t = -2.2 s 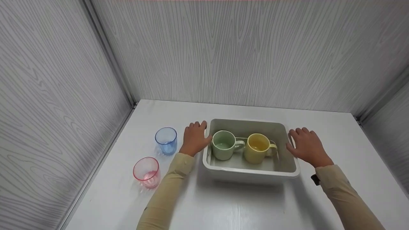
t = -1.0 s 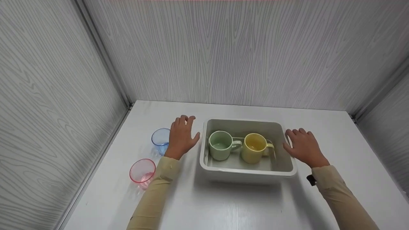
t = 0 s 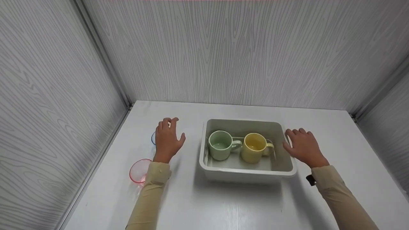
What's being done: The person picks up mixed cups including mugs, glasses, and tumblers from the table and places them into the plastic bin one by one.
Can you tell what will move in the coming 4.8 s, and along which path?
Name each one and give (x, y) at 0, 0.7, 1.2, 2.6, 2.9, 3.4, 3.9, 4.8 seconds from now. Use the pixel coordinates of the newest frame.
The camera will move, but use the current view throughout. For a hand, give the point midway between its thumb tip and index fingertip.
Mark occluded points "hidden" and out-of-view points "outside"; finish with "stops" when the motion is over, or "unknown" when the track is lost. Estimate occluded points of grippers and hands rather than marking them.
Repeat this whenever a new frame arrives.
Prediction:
left hand: (178, 123) (169, 124) (167, 125) (166, 126) (165, 127) (166, 127) (165, 128) (163, 129)

